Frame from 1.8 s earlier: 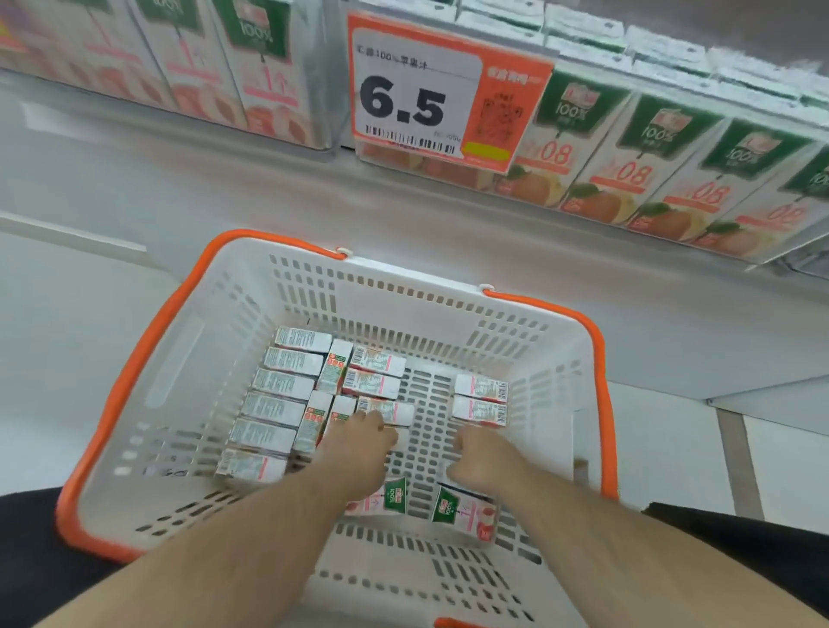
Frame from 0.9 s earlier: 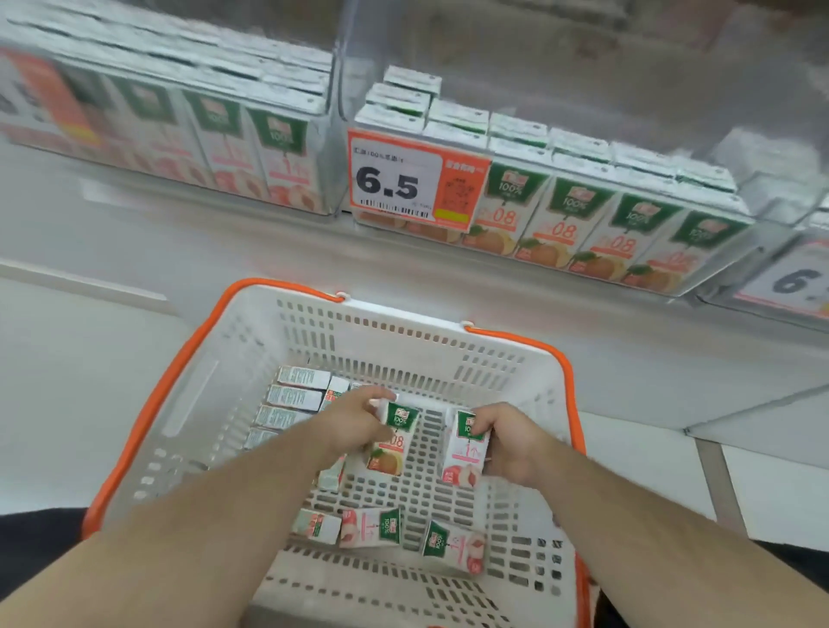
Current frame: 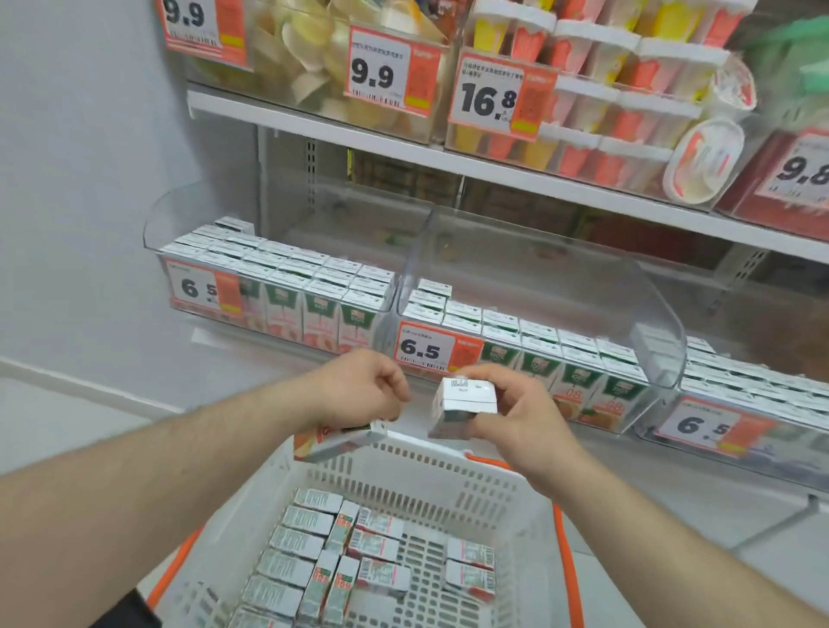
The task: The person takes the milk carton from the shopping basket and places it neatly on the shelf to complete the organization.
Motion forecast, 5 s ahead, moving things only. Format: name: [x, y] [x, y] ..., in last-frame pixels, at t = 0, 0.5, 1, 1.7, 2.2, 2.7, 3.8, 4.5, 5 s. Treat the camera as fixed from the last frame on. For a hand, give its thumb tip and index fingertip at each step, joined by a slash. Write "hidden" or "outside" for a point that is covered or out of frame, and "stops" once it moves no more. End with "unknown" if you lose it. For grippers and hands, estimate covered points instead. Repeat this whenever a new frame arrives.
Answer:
small juice carton with orange fruit print: [339, 440] [298, 377] [236, 336] [244, 333] [246, 333] [260, 331] [450, 321] [465, 297] [465, 297]
small juice carton with pink peach print: [462, 407] [376, 291] [310, 193] [256, 229] stops
left hand: [395, 403]/[404, 404] [368, 333]/[370, 309] [260, 259]/[281, 292] [267, 266]/[277, 291] [267, 267]/[279, 290] [248, 252]/[288, 290] [441, 342]/[439, 294] [391, 356]/[416, 292] [392, 364]/[418, 295]
right hand: [464, 431]/[447, 383] [396, 284]/[383, 265] [307, 179]/[322, 176] [232, 206]/[259, 236] [240, 200]/[259, 244] [269, 167]/[273, 201] [466, 301]/[461, 314] [459, 268]/[457, 311] [446, 262]/[458, 304]

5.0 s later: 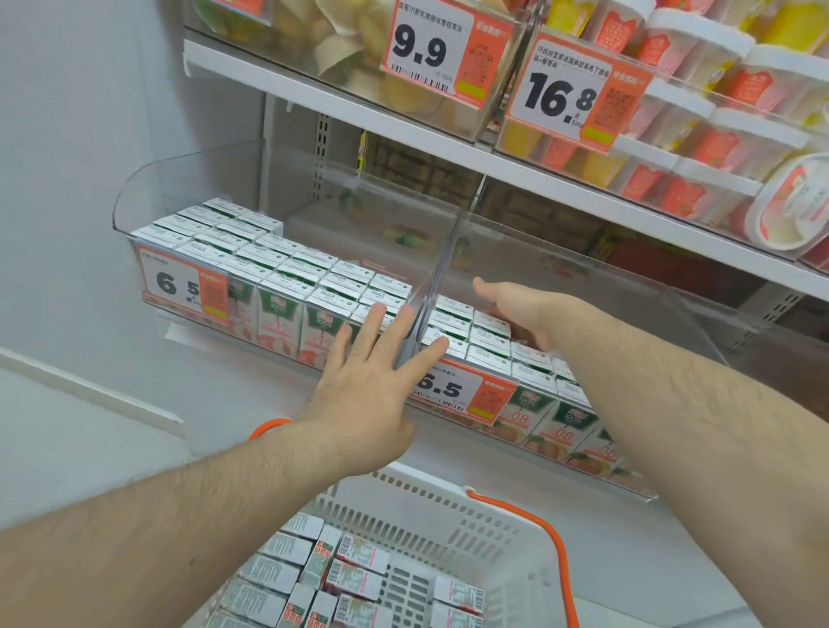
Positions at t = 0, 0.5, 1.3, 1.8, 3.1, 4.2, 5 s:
small juice carton with orange fruit print: hidden outside outside outside [377, 588] [331, 499] [252, 366]
small juice carton with pink peach print: hidden outside outside outside [492, 477] [444, 373] [326, 225]
left hand: [405, 402]/[445, 324] [401, 552]/[424, 523] outside outside [472, 532]/[468, 485] [436, 417]/[444, 382] [300, 286]/[293, 313]
right hand: [472, 281]/[478, 327] [470, 473]/[489, 512] outside outside [523, 520]/[485, 427] [383, 397]/[456, 355] [312, 208]/[338, 202]

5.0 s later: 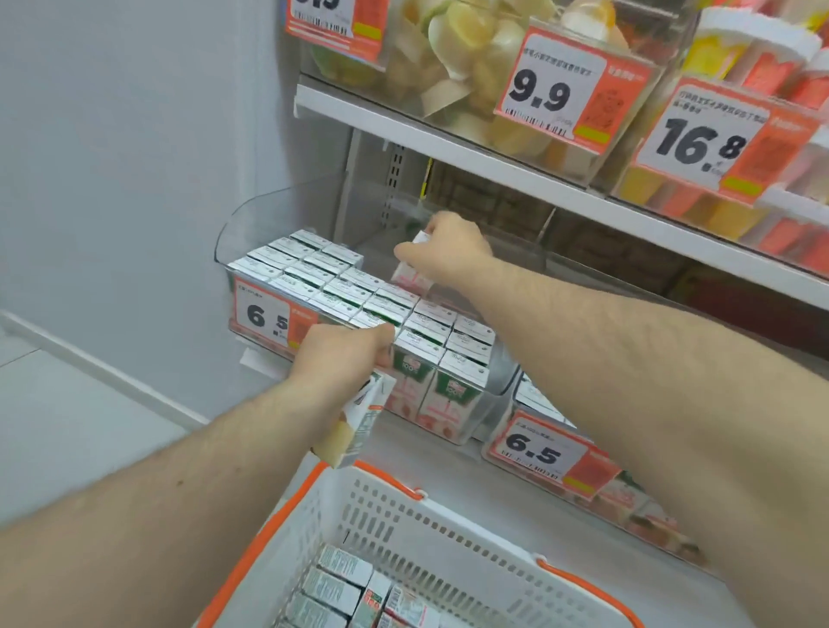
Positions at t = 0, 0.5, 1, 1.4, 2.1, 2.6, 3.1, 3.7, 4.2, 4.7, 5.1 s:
small juice carton with orange fruit print: [354, 421] [361, 418] [380, 419] [509, 499] [633, 503] [657, 519] [656, 380] [625, 398] stops
small juice carton with pink peach print: [414, 265] [377, 271] stops
left hand: [388, 328]/[376, 354] [388, 332]/[376, 361] [389, 307]/[412, 355] [483, 336]/[535, 385] [654, 578]/[617, 479] [626, 594]/[636, 509] [532, 473]/[575, 389] [523, 463]/[570, 386] [544, 542]/[577, 456] outside outside
right hand: [399, 247]/[423, 240] [361, 220]/[382, 250] [418, 214]/[425, 252] [550, 486]/[534, 447] [591, 533]/[636, 507] [663, 556]/[661, 465] [650, 369]/[661, 352] [612, 389]/[619, 395] [662, 391]/[660, 407] outside outside

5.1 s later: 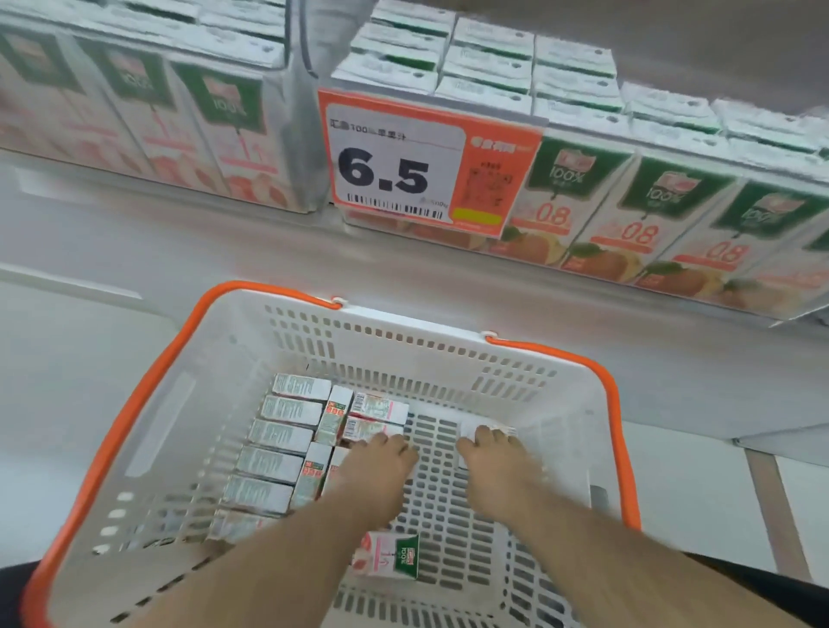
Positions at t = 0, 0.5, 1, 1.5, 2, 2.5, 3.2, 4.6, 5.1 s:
small juice carton with pink peach print: [372, 430] [381, 438] [390, 447] [385, 427] [371, 349] [184, 391] [50, 256] [35, 173] outside
small juice carton with pink peach print: [481, 471] [472, 464] [465, 458] [476, 460] [533, 444] [459, 347] outside outside outside
left hand: [388, 482]/[411, 444] [396, 444]/[404, 430] [381, 481]/[402, 423] [376, 434]/[381, 424] [363, 316]/[397, 319] [314, 329]/[345, 277] [123, 108]/outside outside/[45, 64] outside
right hand: [480, 479]/[464, 441] [493, 477]/[460, 435] [462, 473]/[458, 446] [492, 461]/[477, 436] [536, 377]/[512, 386] [385, 419]/[372, 217] unknown

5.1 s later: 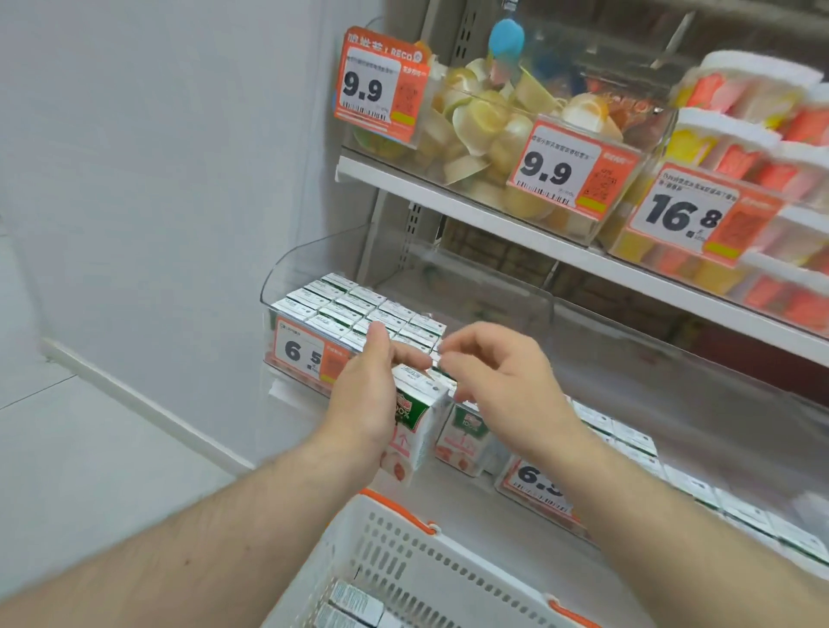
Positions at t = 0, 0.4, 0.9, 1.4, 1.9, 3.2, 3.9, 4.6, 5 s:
small juice carton with pink peach print: [413, 422] [443, 407] [486, 288] [460, 336] [458, 339] hidden hidden [460, 339] [460, 339]
small juice carton with orange fruit print: hidden hidden hidden hidden hidden hidden hidden [476, 586] [488, 492]
small juice carton with pink peach print: outside outside outside outside outside outside outside [533, 619] [607, 608]
left hand: [371, 319]/[431, 366] [408, 306]/[448, 363] [403, 358]/[405, 370] [417, 369]/[401, 386] [417, 368]/[405, 387] outside outside outside/[520, 581] [505, 445]/[537, 520]
right hand: [440, 357]/[436, 357] [416, 436]/[450, 333] [491, 302]/[494, 277] [475, 348]/[469, 341] [462, 334]/[454, 345] outside outside outside/[536, 575] [589, 602]/[644, 554]

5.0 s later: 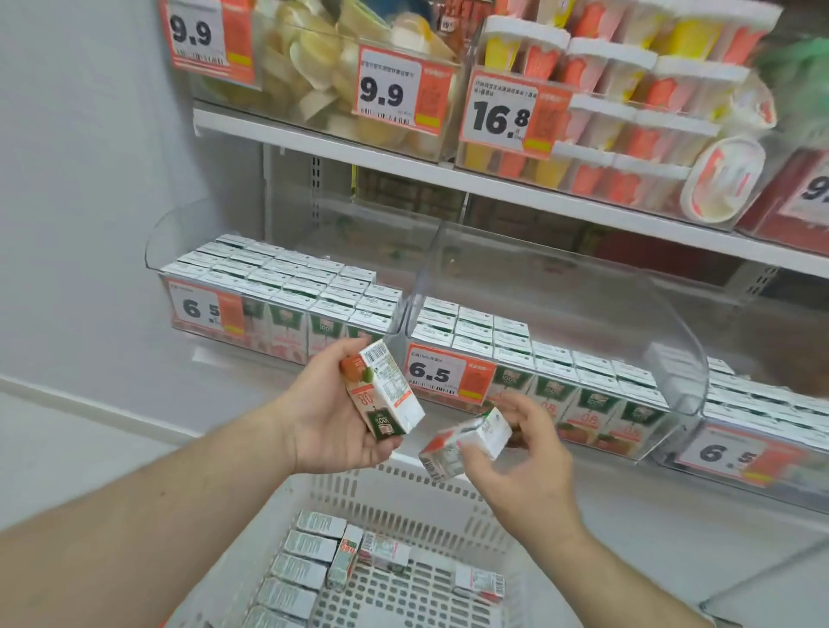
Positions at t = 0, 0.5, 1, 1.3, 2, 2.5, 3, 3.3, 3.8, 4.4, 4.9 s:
small juice carton with orange fruit print: [382, 390] [319, 419] [300, 420] [304, 383] [324, 376] [327, 375] [397, 358] [448, 370] [547, 302] [548, 327] [539, 334]
small juice carton with pink peach print: [465, 444] [412, 379] [365, 333] [371, 246] [383, 269] [389, 280] stops
left hand: [377, 343]/[410, 395] [339, 379]/[354, 386] [368, 367]/[374, 350] [336, 298]/[340, 317] [326, 305]/[343, 331] [326, 309]/[337, 331] [359, 306]/[404, 324] [405, 328]/[438, 350] [499, 355]/[490, 310] [465, 400]/[479, 336] [473, 391]/[483, 323]
right hand: [459, 447]/[490, 399] [406, 361]/[438, 324] [363, 290]/[385, 311] [371, 214]/[383, 227] unknown

